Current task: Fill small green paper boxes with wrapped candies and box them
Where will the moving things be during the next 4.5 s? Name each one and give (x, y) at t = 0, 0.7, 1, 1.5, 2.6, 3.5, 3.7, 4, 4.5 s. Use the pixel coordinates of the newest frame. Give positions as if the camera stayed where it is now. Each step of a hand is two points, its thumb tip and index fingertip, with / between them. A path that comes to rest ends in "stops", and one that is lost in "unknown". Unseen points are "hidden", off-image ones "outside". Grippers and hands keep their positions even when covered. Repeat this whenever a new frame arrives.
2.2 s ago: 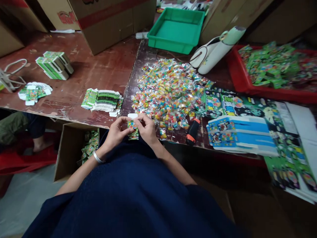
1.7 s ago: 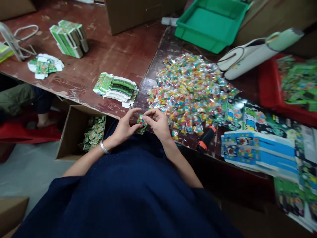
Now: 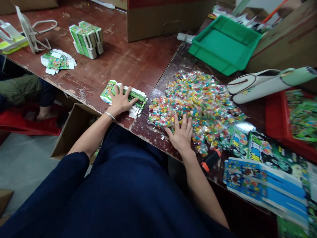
small green paper box: hidden (115, 93) (111, 86) (147, 126) (149, 128) (146, 134) (145, 134) (145, 136) (144, 132)
left hand: (138, 99)/(130, 87) (115, 96)/(107, 94) (110, 88)/(105, 88) (147, 137)/(143, 120) (149, 132)/(147, 116) (146, 136)/(145, 122) (145, 135)/(148, 121) (146, 138)/(150, 124) (141, 132)/(132, 126)
right hand: (166, 127)/(176, 115) (170, 125)/(182, 112) (168, 122)/(170, 114) (153, 121)/(153, 123) (152, 125)/(154, 119) (149, 122)/(153, 126) (150, 123)/(152, 128) (150, 124)/(153, 129) (164, 130)/(165, 126)

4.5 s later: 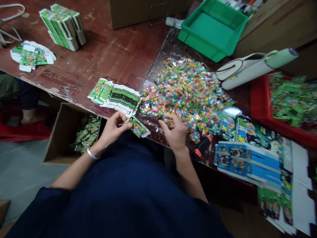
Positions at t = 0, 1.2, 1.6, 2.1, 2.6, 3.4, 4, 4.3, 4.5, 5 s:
small green paper box: (138, 127) (147, 123) (144, 121) (143, 128) (142, 129) hidden hidden hidden hidden hidden
small green paper box: hidden hidden hidden hidden hidden (102, 90) (131, 112) (140, 122) (137, 126) (139, 122)
left hand: (134, 127)/(125, 122) (145, 129)/(144, 124) (144, 126)/(140, 114) (145, 128)/(139, 117) (142, 130)/(141, 116) (101, 91)/(93, 91) (123, 112)/(119, 108) (143, 133)/(140, 117) (141, 132)/(145, 123) (140, 124)/(139, 123)
right hand: (157, 122)/(158, 119) (160, 115)/(160, 113) (151, 116)/(149, 114) (147, 119)/(151, 117) (144, 118)/(148, 122) (146, 122)/(144, 119) (143, 114)/(146, 109) (149, 117)/(146, 116) (144, 126)/(141, 119) (142, 123)/(145, 121)

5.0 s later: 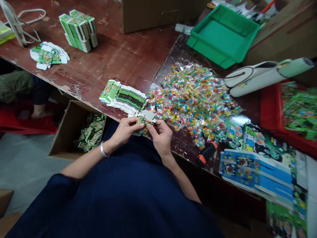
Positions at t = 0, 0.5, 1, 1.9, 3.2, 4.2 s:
small green paper box: (145, 123) (145, 133) (142, 130) (138, 140) (145, 123) (147, 128)
left hand: (146, 125)/(144, 124) (149, 133)/(147, 124) (145, 133)/(141, 120) (141, 137)/(138, 131) (144, 128)/(142, 123) (149, 129)/(147, 121)
right hand: (148, 124)/(150, 122) (151, 123)/(150, 126) (146, 122)/(149, 123) (156, 124)/(155, 125) (175, 110)/(176, 109) (150, 122)/(151, 122)

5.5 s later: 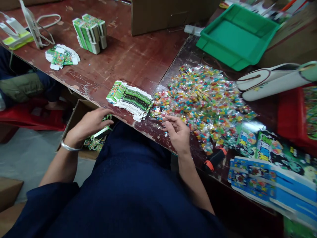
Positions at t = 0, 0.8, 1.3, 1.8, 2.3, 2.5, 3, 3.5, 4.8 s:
small green paper box: hidden hidden (132, 107) (165, 133) (156, 136) (153, 133) (156, 128) (153, 135) (152, 124)
right hand: (164, 122)/(164, 116) (154, 124)/(153, 121) (163, 120)/(164, 112) (176, 126)/(171, 128) (163, 135)/(159, 133) (162, 130)/(162, 130) (160, 124)/(164, 116) (159, 125)/(164, 124) (184, 122)/(182, 123)

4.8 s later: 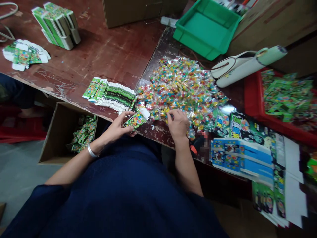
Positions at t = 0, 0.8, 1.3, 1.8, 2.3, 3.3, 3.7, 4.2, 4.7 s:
small green paper box: (137, 120) (144, 119) (145, 123) (142, 128) (140, 125) hidden hidden hidden hidden
small green paper box: hidden hidden hidden hidden hidden (91, 88) (97, 86) (123, 110) (136, 122)
wrapped candy: (170, 115) (159, 116) hidden hidden hidden hidden hidden hidden hidden
left hand: (135, 128)/(135, 115) (139, 126)/(140, 117) (144, 130)/(144, 116) (146, 130)/(145, 120) (138, 129)/(139, 117) unknown
right hand: (168, 113)/(167, 115) (164, 112)/(163, 112) (154, 111)/(154, 111) (146, 120)/(148, 123) (141, 118)/(145, 118) (150, 118)/(149, 115) (150, 120)/(149, 118) (131, 121)/(130, 104) (135, 125)/(139, 123)

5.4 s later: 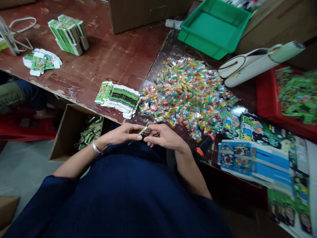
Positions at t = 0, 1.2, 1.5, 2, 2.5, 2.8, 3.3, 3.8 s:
small green paper box: (143, 132) (142, 126) (144, 127) (140, 130) (138, 130) (139, 129) (139, 131) (135, 124)
left hand: (145, 137)/(150, 133) (143, 129)/(145, 111) (144, 131)/(145, 112) (142, 132)/(142, 120) (142, 130)/(135, 116) (141, 132)/(138, 116) (141, 131)/(143, 120) (133, 123)/(129, 113)
right hand: (143, 140)/(143, 136) (148, 119)/(148, 112) (150, 118)/(147, 111) (145, 120)/(142, 121) (145, 119)/(143, 121) (142, 118)/(146, 119) (143, 123)/(143, 126) (157, 123)/(156, 116)

